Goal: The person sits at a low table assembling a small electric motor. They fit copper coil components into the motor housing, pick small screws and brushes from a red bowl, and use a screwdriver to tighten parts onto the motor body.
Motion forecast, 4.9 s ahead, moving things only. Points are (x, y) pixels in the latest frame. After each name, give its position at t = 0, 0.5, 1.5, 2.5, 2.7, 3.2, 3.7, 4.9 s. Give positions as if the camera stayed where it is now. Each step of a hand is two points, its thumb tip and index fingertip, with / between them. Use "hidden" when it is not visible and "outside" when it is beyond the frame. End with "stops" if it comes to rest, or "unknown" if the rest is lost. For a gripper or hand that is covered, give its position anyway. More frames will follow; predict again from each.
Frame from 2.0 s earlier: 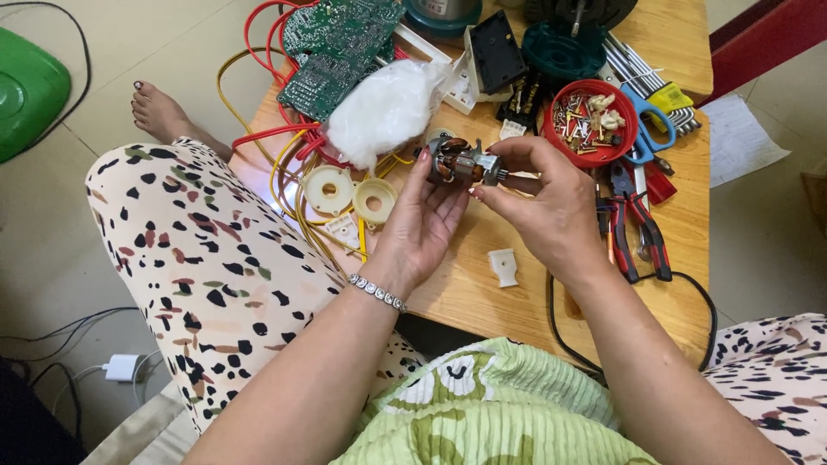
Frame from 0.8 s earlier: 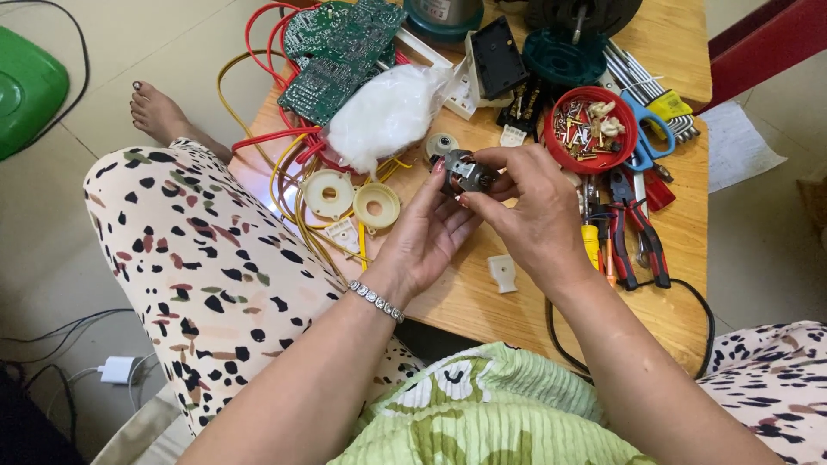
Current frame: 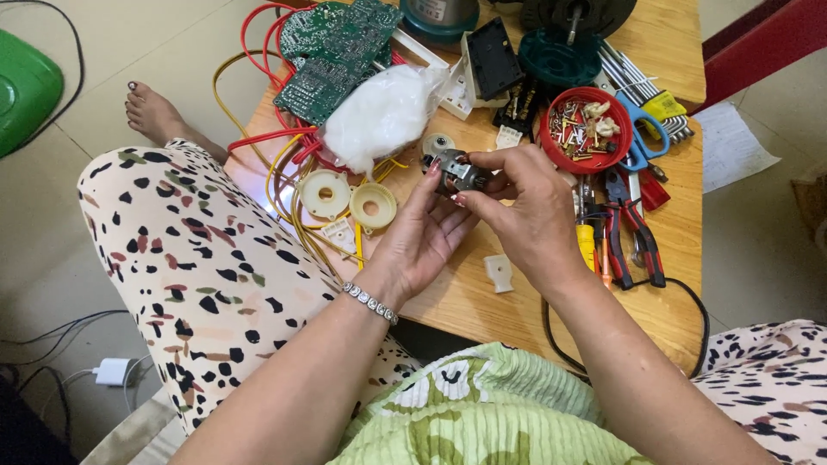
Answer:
small electric motor with copper coils: (456, 173) (446, 164) (472, 179) (510, 187) (512, 186) (518, 184) (494, 181) (477, 184)
left hand: (432, 166)/(456, 179) (439, 162)/(431, 159) (492, 215)/(457, 136) (498, 229)/(482, 144) (497, 226)/(469, 143) (503, 221)/(481, 159) (490, 221)/(468, 176) (494, 218)/(465, 165)
right hand: (461, 197)/(476, 153) (468, 196)/(491, 153) (522, 171)/(486, 185) (553, 151)/(491, 187) (553, 149)/(485, 189) (561, 157)/(488, 183) (522, 143)/(496, 171) (491, 191)/(498, 161)

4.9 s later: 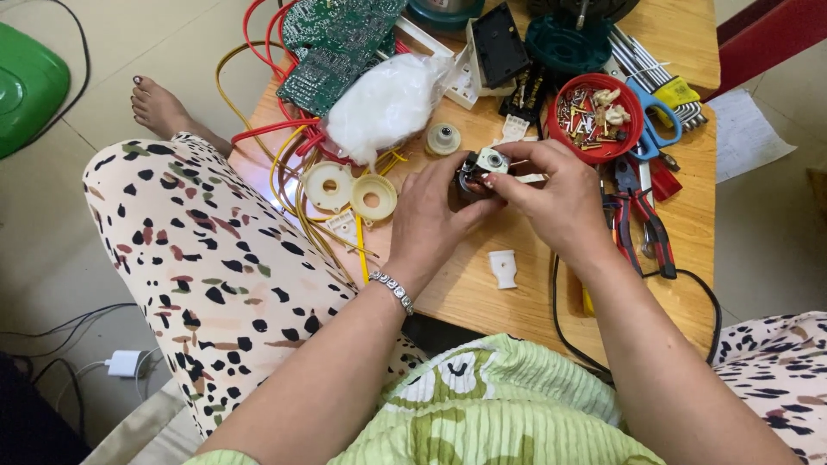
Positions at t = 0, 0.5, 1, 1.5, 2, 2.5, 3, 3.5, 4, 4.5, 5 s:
right hand: (495, 181)/(502, 150) (496, 176)/(503, 148) (499, 166)/(509, 149) (509, 163)/(514, 143) (504, 162)/(509, 137) (522, 151)/(517, 135) (508, 164)/(506, 141) (513, 162)/(512, 143) (491, 209)/(513, 138) (478, 205)/(501, 132) (499, 209)/(505, 154)

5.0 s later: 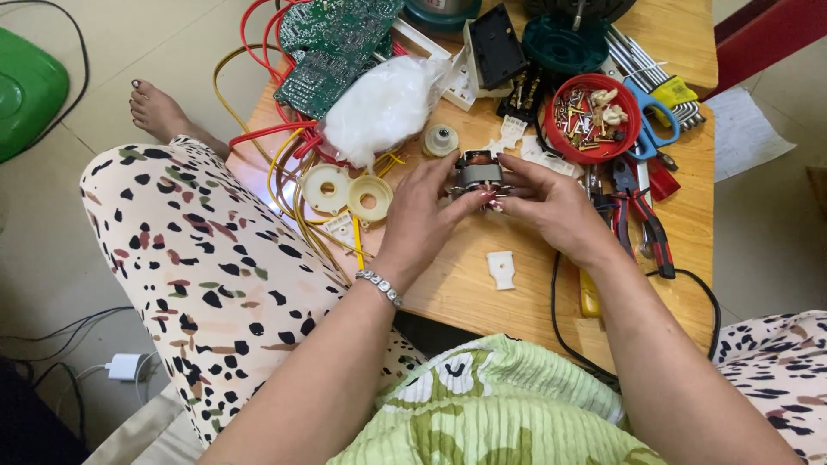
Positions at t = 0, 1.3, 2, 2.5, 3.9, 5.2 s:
left hand: (491, 199)/(459, 152) (486, 207)/(459, 152) (478, 180)/(459, 159) (445, 156)/(442, 204) (502, 204)/(460, 135) (486, 200)/(464, 149)
right hand: (496, 211)/(502, 156) (532, 162)/(504, 165) (505, 185)/(502, 168) (497, 166)/(495, 164) (519, 158)/(511, 164) (522, 151)/(507, 162)

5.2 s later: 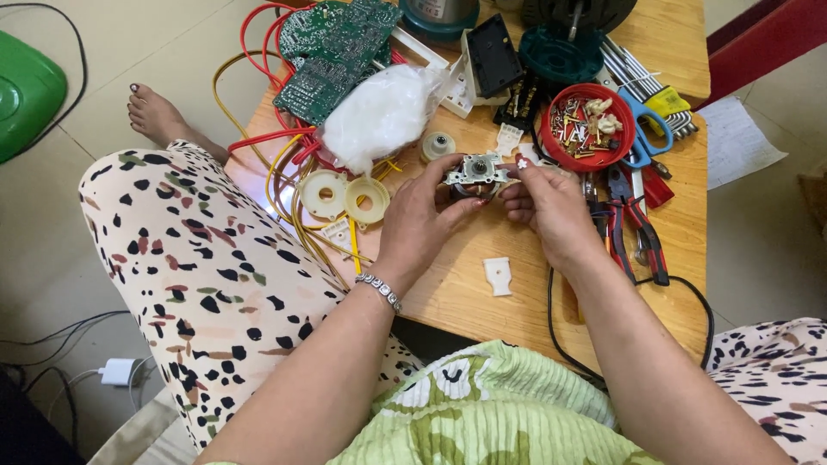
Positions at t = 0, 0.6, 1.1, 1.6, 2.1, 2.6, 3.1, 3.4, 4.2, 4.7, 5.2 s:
small electric motor with copper coils: (476, 177) (478, 178) (500, 173) (477, 184) (476, 180) (475, 179) (473, 180) (473, 178) (470, 174) (467, 169) (463, 169)
red bowl of screws and small parts: (587, 127) (587, 127) (587, 127) (587, 127) (589, 127) (590, 130) (551, 170) (549, 225) (526, 212) stops
left hand: (485, 207)/(464, 157) (483, 210)/(462, 153) (484, 212)/(464, 166) (489, 217)/(469, 157) (487, 212)/(466, 161) (489, 212)/(466, 161) (486, 212)/(465, 160) (487, 210)/(461, 158) (483, 204)/(456, 153) (480, 202)/(454, 152) (473, 198)/(445, 149)
right hand: (520, 159)/(506, 169) (506, 179)/(490, 190) (528, 179)/(507, 187) (503, 182)/(491, 192) (587, 157)/(555, 174) (582, 163)/(561, 174) (592, 193)/(578, 228) (597, 234)/(610, 265) (568, 203)/(584, 218) (545, 202)/(544, 193) (565, 205)/(554, 201)

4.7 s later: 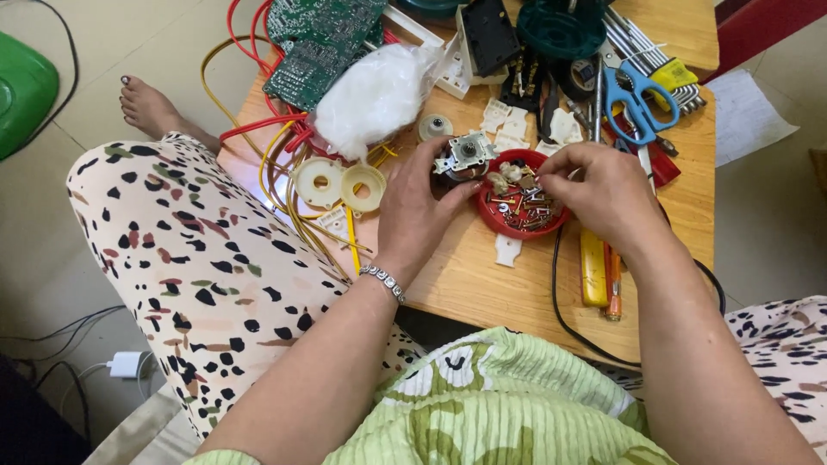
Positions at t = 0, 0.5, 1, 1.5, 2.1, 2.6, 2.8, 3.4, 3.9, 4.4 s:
right hand: (546, 189)/(544, 180) (566, 192)/(555, 187) (558, 198)/(558, 193) (542, 197)/(544, 192) (558, 194)/(552, 185) (546, 191)/(549, 187) (547, 191)/(545, 188) (555, 195)/(551, 192) (549, 202)/(544, 193) (568, 200)/(569, 198)

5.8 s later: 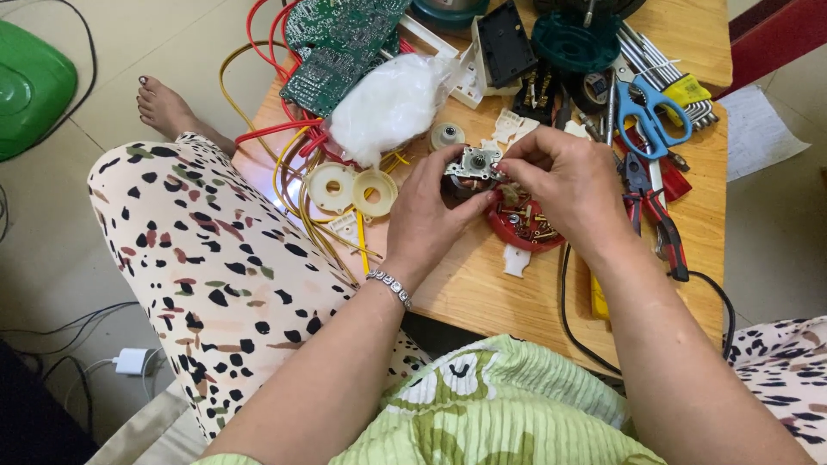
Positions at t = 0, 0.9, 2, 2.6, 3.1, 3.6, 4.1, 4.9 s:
left hand: (496, 202)/(464, 148) (497, 202)/(464, 146) (495, 196)/(457, 141) (494, 204)/(462, 145) (482, 202)/(456, 133) (485, 201)/(460, 131) (483, 196)/(454, 123) (495, 204)/(459, 131)
right hand: (515, 165)/(513, 163) (508, 176)/(509, 162) (517, 172)/(523, 150) (475, 180)/(507, 149) (493, 188)/(510, 144) (470, 200)/(502, 137) (478, 192)/(504, 129) (511, 191)/(503, 138)

